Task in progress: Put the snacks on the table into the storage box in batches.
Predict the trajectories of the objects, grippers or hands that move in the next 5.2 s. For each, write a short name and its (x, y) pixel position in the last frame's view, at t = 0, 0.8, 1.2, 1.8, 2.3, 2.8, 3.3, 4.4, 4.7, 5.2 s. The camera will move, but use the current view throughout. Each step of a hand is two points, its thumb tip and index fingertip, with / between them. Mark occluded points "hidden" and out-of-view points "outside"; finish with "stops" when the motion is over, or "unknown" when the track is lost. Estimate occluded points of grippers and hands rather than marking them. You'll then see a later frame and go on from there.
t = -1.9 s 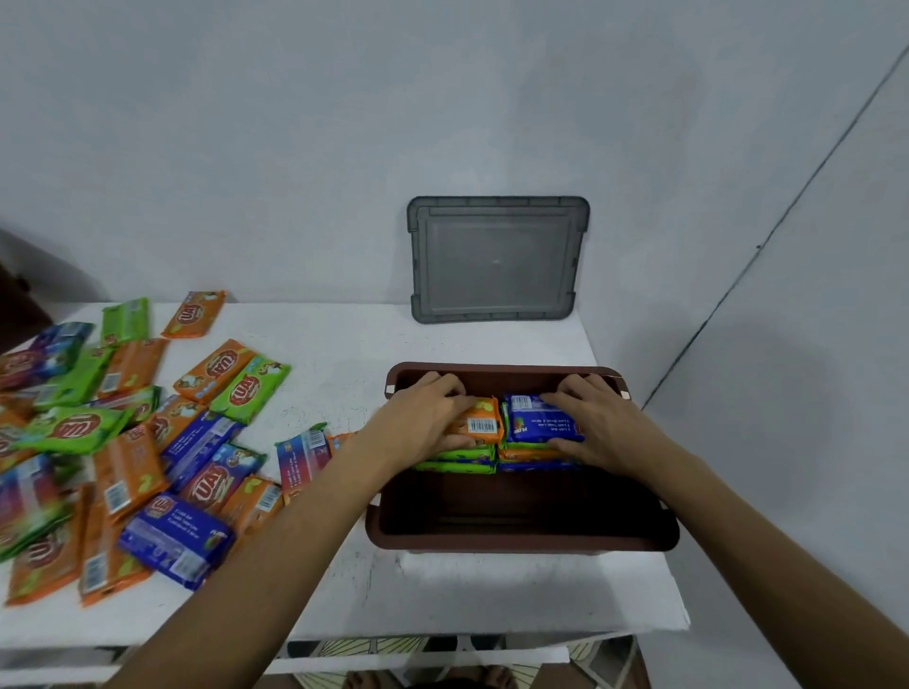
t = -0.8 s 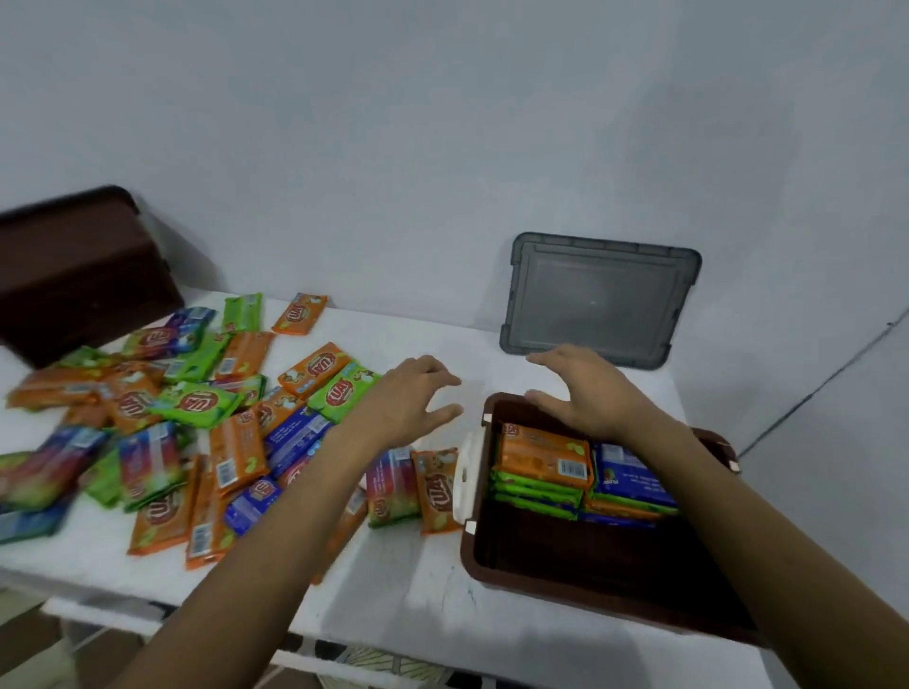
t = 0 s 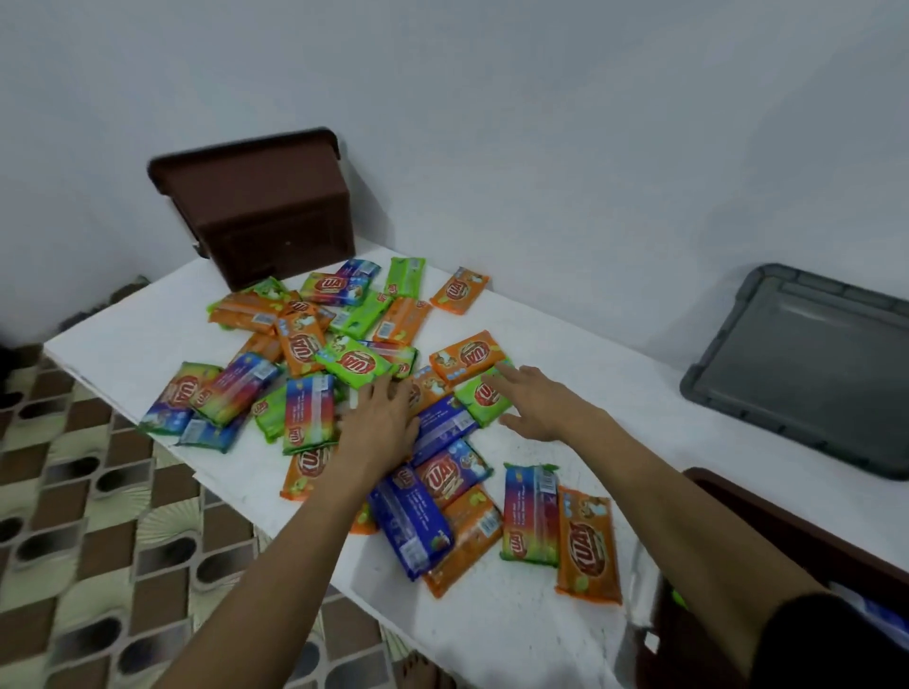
green snack packet: (486, 393) (498, 407) (539, 403) (842, 510) outside outside (906, 647) outside stops
orange snack packet: hidden hidden (457, 400) (707, 460) (796, 564) (776, 578) (771, 575) (754, 565) stops
left hand: (417, 415)/(407, 378) (421, 420)/(413, 382) (470, 425)/(469, 366) (685, 494)/(729, 426) (779, 599)/(842, 545) (760, 606)/(824, 566) (755, 597)/(816, 568) (553, 445)/(562, 415) (449, 439)/(447, 410) (423, 532)/(436, 476)
right hand: (502, 415)/(486, 372) (501, 426)/(502, 380) (537, 426)/(546, 380) (831, 554)/(853, 472) outside (897, 686)/(908, 594) (898, 677)/outside (688, 477)/(693, 417) (540, 451)/(544, 396) (492, 512)/(497, 455)

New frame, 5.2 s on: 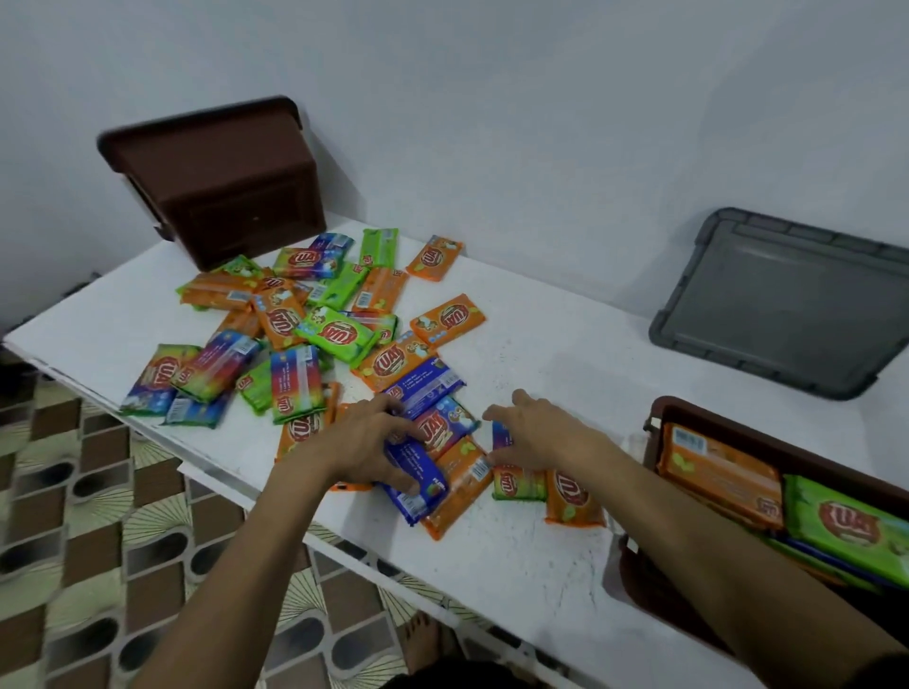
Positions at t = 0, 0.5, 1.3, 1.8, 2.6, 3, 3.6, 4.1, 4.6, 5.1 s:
blue snack packet: (412, 477) (409, 476) (460, 424) (543, 395) (761, 503) (751, 548) (692, 560) (677, 563) (673, 564) (665, 563)
rainbow snack packet: (517, 469) (523, 465) (562, 389) (673, 392) (904, 565) (888, 612) (811, 613) (761, 604) (749, 602) (746, 608)
left hand: (418, 480)/(426, 431) (414, 485)/(416, 443) (469, 442)/(466, 401) (548, 433)/(539, 381) (773, 550)/(771, 459) (771, 598)/(779, 499) (715, 598)/(722, 519) (697, 591)/(679, 529) (692, 575)/(688, 530) (723, 600)/(723, 546)
right hand: (482, 458)/(482, 407) (490, 457)/(497, 427) (561, 403)/(561, 345) (662, 416)/(679, 355) outside outside/(900, 568) (842, 624)/(817, 570) (797, 620)/(781, 570) (789, 615)/(774, 575) (814, 596)/(795, 557)

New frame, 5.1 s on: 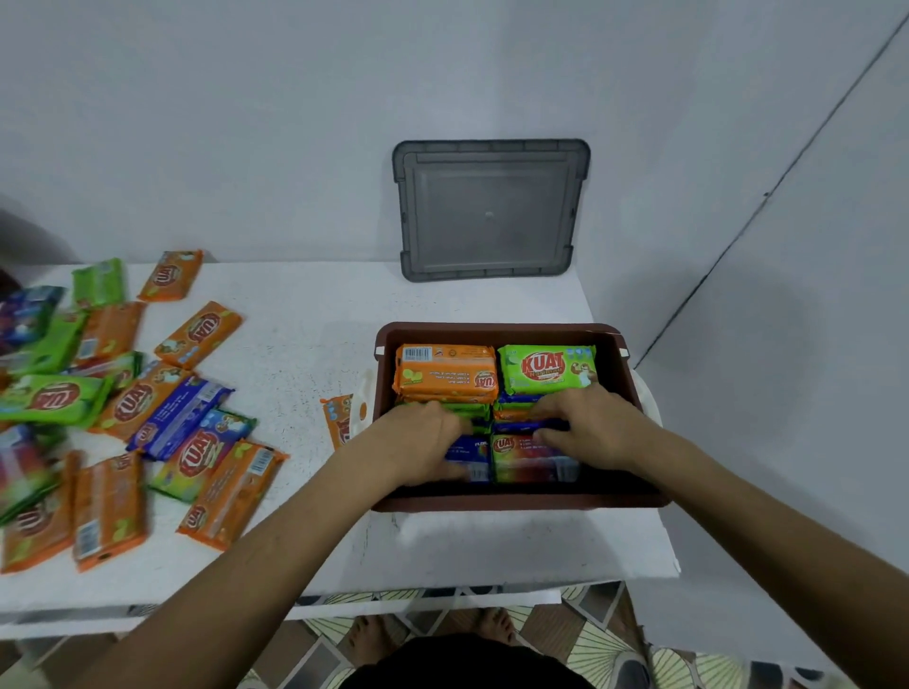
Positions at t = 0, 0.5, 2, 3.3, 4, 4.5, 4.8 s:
orange snack packet: (232, 493) (232, 493) (253, 463) (452, 427) (458, 456) stops
orange snack packet: (338, 419) (338, 419) (297, 411) (550, 426) (537, 452) (536, 452) (543, 457)
left hand: (474, 469)/(474, 426) (335, 403)/(333, 369) (263, 485)/(244, 425) (451, 459)/(486, 389) (460, 458)/(478, 422) (455, 455)/(468, 430) (464, 452)/(480, 406)
right hand: (531, 432)/(523, 409) (363, 362)/(360, 337) (282, 412)/(300, 394) (564, 461)/(590, 435) (543, 469)/(531, 434) (541, 469)/(526, 433) (511, 433)/(501, 406)

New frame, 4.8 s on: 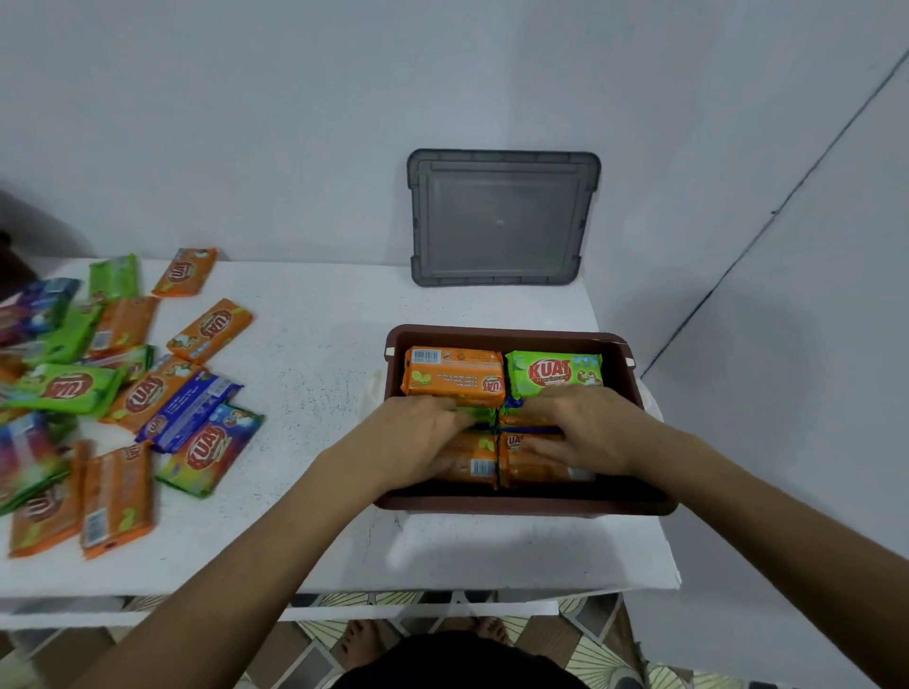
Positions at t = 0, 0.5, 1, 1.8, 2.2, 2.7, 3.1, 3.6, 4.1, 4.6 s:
orange snack packet: (118, 497) (118, 497) (118, 497) (127, 475) (139, 459) (260, 372) (406, 377) (464, 437) (457, 449) (458, 450)
blue snack packet: (189, 409) (189, 409) (189, 409) (199, 417) (222, 396) (340, 338) (494, 351) (565, 438) (548, 450) (551, 452)
left hand: (469, 453)/(485, 409) (272, 399)/(273, 362) (118, 455)/(89, 461) (157, 486)/(112, 456) (170, 478)/(119, 430) (270, 408)/(258, 329) (408, 402)/(430, 318) (461, 456)/(503, 397) (452, 457)/(488, 412) (465, 458)/(487, 414)
right hand: (516, 436)/(507, 410) (321, 350)/(318, 323) (220, 380)/(175, 359) (226, 423)/(194, 377) (247, 402)/(222, 360) (358, 363)/(350, 307) (517, 388)/(507, 321) (583, 461)/(561, 393) (570, 472)/(552, 422) (546, 451)/(536, 408)

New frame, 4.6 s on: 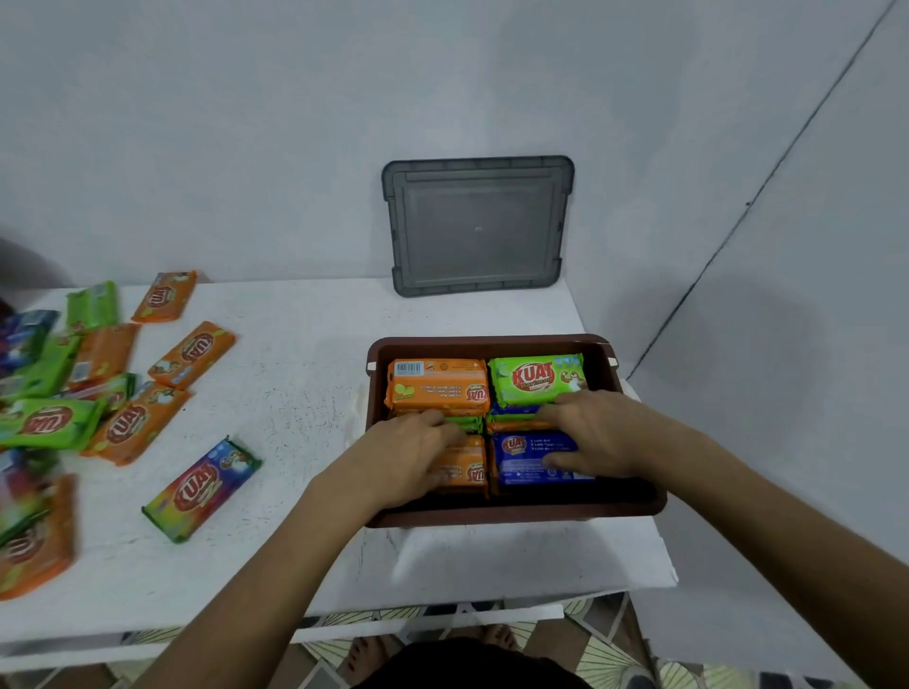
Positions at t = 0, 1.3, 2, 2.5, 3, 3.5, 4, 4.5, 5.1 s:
orange snack packet: (135, 422) (147, 401) (141, 412) (197, 373) (381, 391) (444, 451) (446, 455) (445, 467) (445, 467)
orange snack packet: (192, 354) (180, 353) (200, 359) (278, 321) (474, 359) (544, 439) (538, 453) (553, 462) (553, 462)
left hand: (454, 470)/(473, 424) (162, 417)/(129, 396) (161, 431)/(120, 403) (224, 402)/(197, 349) (389, 428)/(390, 350) (449, 474)/(462, 397) (449, 472)/(454, 412) (457, 402)/(455, 363) (447, 410)/(452, 348)
right hand: (534, 458)/(522, 415) (215, 352)/(178, 318) (218, 369)/(216, 333) (301, 346)/(300, 301) (486, 393)/(483, 329) (548, 464)/(535, 401) (547, 472)/(537, 420) (528, 405)/(523, 358) (526, 414)/(522, 358)

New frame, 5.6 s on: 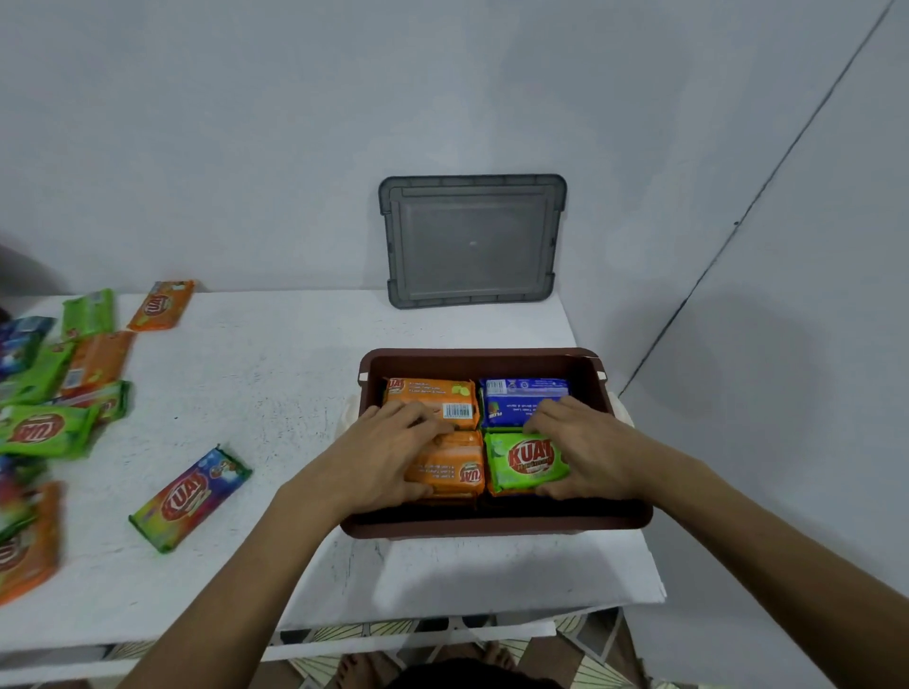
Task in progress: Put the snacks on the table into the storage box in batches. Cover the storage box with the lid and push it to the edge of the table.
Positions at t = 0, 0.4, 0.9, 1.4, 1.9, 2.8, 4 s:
gray plastic lid: (472, 240) (472, 240) (472, 240) (472, 242) (475, 241) (483, 374) (487, 439)
left hand: (443, 484)/(459, 414) (448, 479)/(455, 411) (434, 332)/(431, 315) (399, 253)/(389, 243) (380, 235)/(393, 244) (369, 346)/(357, 328) (370, 411)/(348, 403)
right hand: (525, 484)/(512, 421) (525, 477)/(512, 414) (519, 315)/(523, 295) (538, 235)/(564, 232) (571, 234)/(553, 239) (594, 354)/(591, 323) (606, 416)/(619, 417)

